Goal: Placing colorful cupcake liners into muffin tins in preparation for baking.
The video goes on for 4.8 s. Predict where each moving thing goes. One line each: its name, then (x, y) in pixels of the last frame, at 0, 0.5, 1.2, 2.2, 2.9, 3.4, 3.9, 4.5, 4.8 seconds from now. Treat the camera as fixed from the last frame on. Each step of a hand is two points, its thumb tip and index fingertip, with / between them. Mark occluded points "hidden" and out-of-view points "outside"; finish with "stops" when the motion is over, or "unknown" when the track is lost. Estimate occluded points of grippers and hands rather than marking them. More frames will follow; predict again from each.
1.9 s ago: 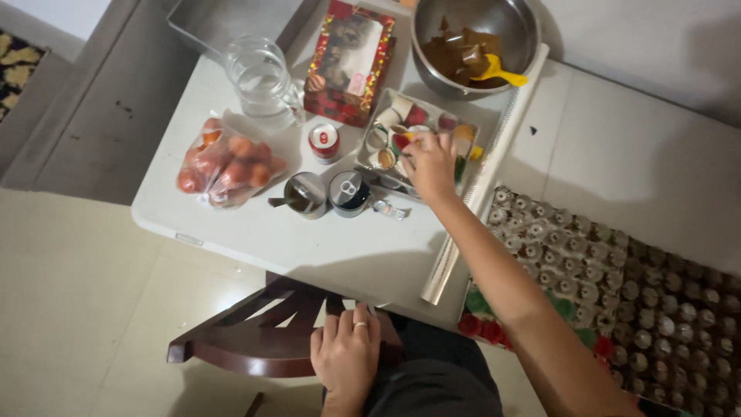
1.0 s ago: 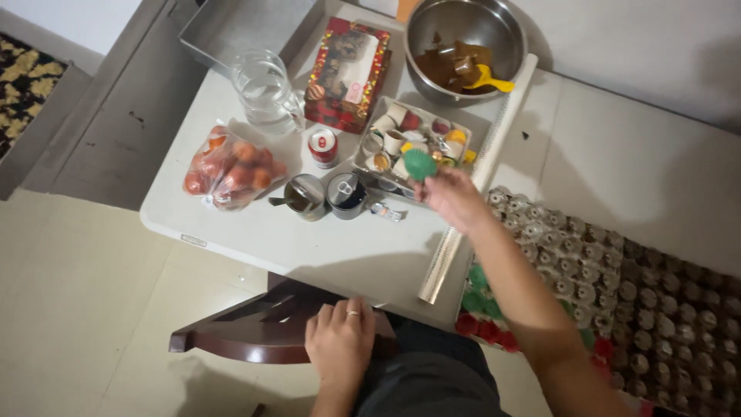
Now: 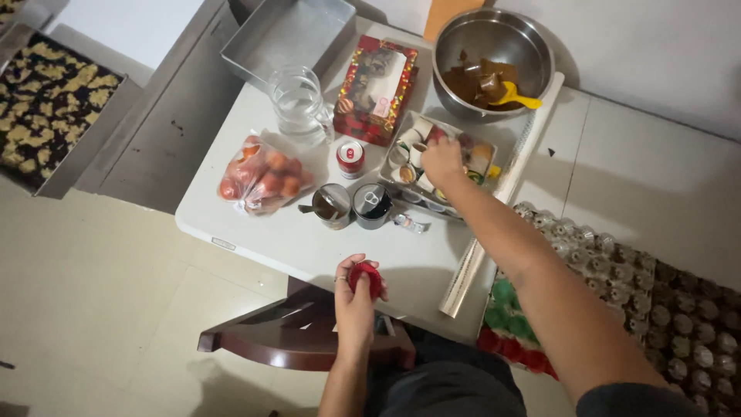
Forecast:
stack of red cupcake liners: (365, 279) (380, 280) (408, 335) hidden hidden hidden hidden hidden hidden
stack of yellow cupcake liners: (480, 153) (477, 164) (524, 343) outside outside outside outside outside outside
left hand: (365, 272)/(362, 257) (381, 279)/(387, 268) (424, 342)/(423, 324) outside outside outside outside outside outside
right hand: (433, 160)/(433, 159) (474, 162)/(476, 158) (506, 312)/(503, 299) outside outside outside outside outside outside

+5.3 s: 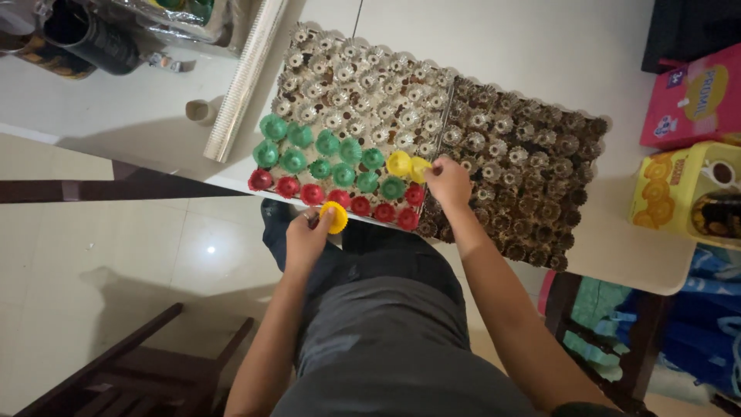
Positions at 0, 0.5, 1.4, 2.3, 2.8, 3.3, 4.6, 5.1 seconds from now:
stack of yellow cupcake liners: (333, 217) (337, 219) (338, 222) (359, 205) (338, 215) (332, 220) (342, 211) (348, 208)
left hand: (330, 211)/(327, 214) (334, 214)/(331, 216) (335, 215)/(331, 216) (357, 199)/(347, 202) (335, 209)/(328, 209) (328, 212)/(320, 215) (335, 208)/(330, 206) (341, 209)/(337, 203)
right hand: (426, 171)/(432, 168) (417, 168)/(429, 169) (421, 169)/(433, 168) (365, 203)/(369, 187) (429, 145)/(435, 143) (423, 145)/(436, 143) (413, 145)/(442, 127) (359, 199)/(363, 188)

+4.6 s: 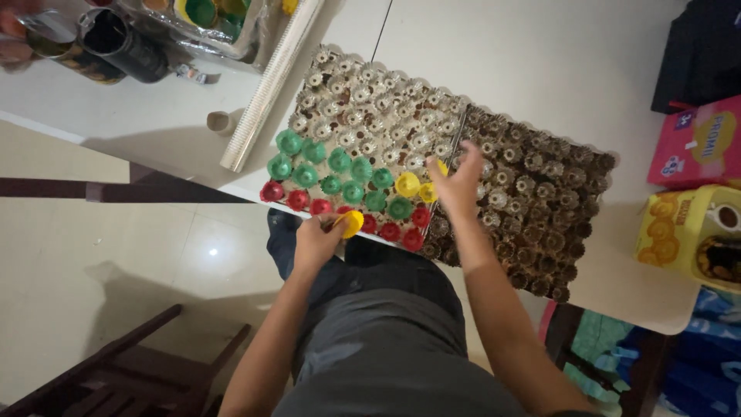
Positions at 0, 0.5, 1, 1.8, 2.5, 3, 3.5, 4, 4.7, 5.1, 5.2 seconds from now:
stack of yellow cupcake liners: (351, 224) (357, 221) (336, 225) (335, 229) (340, 225) (344, 219) (330, 221) (323, 228) (324, 228) (330, 226) (331, 227)
yellow cupcake liner: hidden hidden (399, 174) (414, 158) (413, 160) (411, 166) stops
left hand: (345, 221)/(339, 218) (350, 222)/(346, 216) (329, 221)/(323, 220) (328, 224)/(321, 223) (332, 222)/(327, 218) (340, 216)/(335, 215) (321, 220)/(313, 218) (314, 226)/(310, 225) (316, 226)/(311, 225) (319, 226)/(313, 223) (322, 226)/(315, 224)
right hand: (425, 164)/(454, 148) (369, 213)/(373, 203) (406, 170)/(402, 167) (418, 159)/(426, 142) (409, 164)/(419, 139) (352, 217)/(359, 212) (395, 160)/(393, 159) (395, 156)/(396, 152) (402, 151)/(395, 140) (334, 203)/(346, 184) (327, 227)/(339, 201)

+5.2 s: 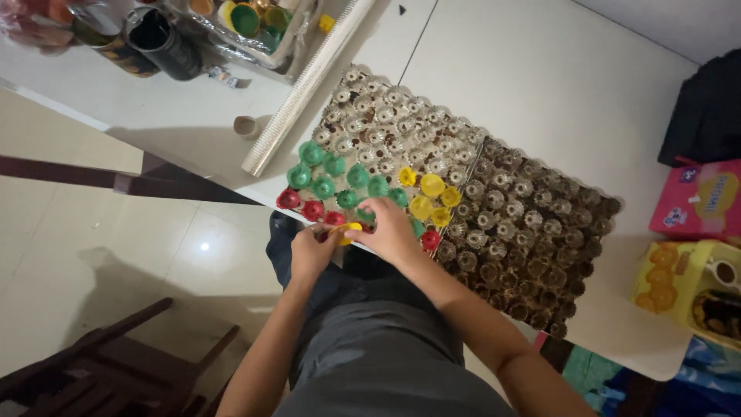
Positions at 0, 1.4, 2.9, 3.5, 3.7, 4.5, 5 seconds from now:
stack of yellow cupcake liners: (350, 233) (354, 233) (351, 242) (347, 245) (346, 249) (353, 241) (347, 231)
right hand: (348, 232)/(362, 209) (364, 225)/(366, 225) (352, 227)/(349, 225) (351, 230)/(350, 225) (346, 235)/(348, 226) (356, 232)/(356, 228) (366, 218)/(367, 217)

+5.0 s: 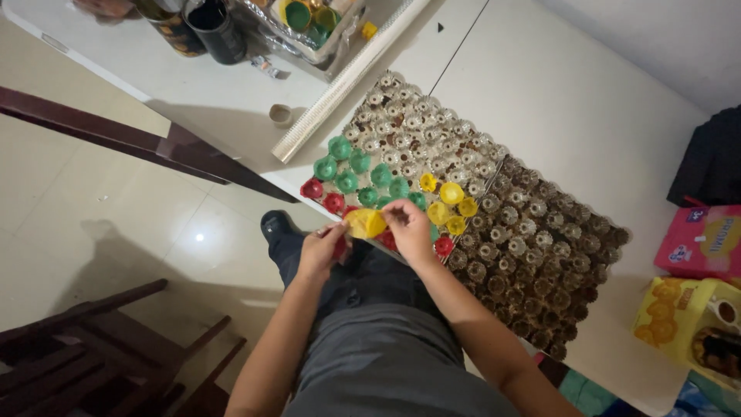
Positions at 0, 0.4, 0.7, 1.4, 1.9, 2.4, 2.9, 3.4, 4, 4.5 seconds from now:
stack of red cupcake liners: (340, 247) (325, 248) (309, 249) (307, 247) hidden hidden hidden hidden hidden hidden
stack of yellow cupcake liners: (364, 224) (339, 230) (334, 240) (332, 237) (367, 218) (362, 228) (353, 228) (346, 225) (336, 231) (332, 235)
yellow cupcake liner: hidden (430, 172) (409, 164) (405, 167) (372, 216) (376, 209) (380, 202) (384, 195) (415, 162) (412, 163)
left hand: (343, 223)/(347, 226) (323, 229)/(319, 227) (320, 239)/(313, 235) (316, 239)/(308, 233) (352, 217)/(349, 208) (349, 225)/(343, 223) (337, 225)/(334, 226) (329, 222)/(332, 225) (322, 226)/(319, 231) (318, 230)/(317, 234)
right hand: (384, 213)/(385, 212) (440, 158)/(442, 157) (414, 156)/(416, 155) (413, 163)/(408, 163) (377, 215)/(380, 211) (372, 219)/(375, 216) (377, 214)/(382, 208) (390, 200)/(390, 197) (417, 155)/(417, 149) (409, 158)/(415, 153)

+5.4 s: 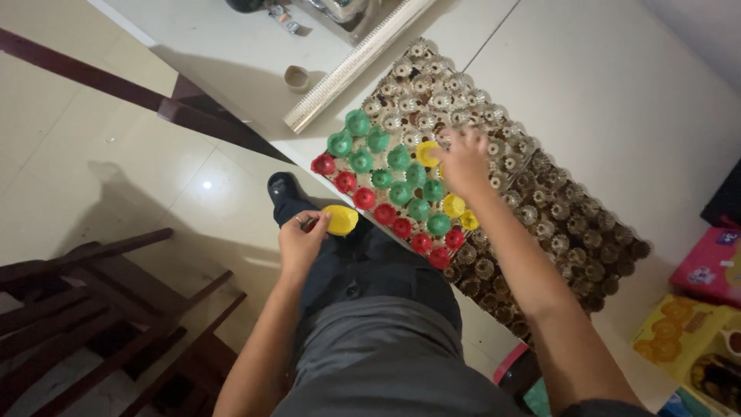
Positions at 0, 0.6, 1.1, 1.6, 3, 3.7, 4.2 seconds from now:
right hand: (433, 155)/(431, 149) (437, 170)/(422, 160) (423, 178)/(428, 161) (420, 166)/(422, 162) (437, 150)/(438, 151) (432, 150)/(437, 143) (429, 154)/(438, 146)

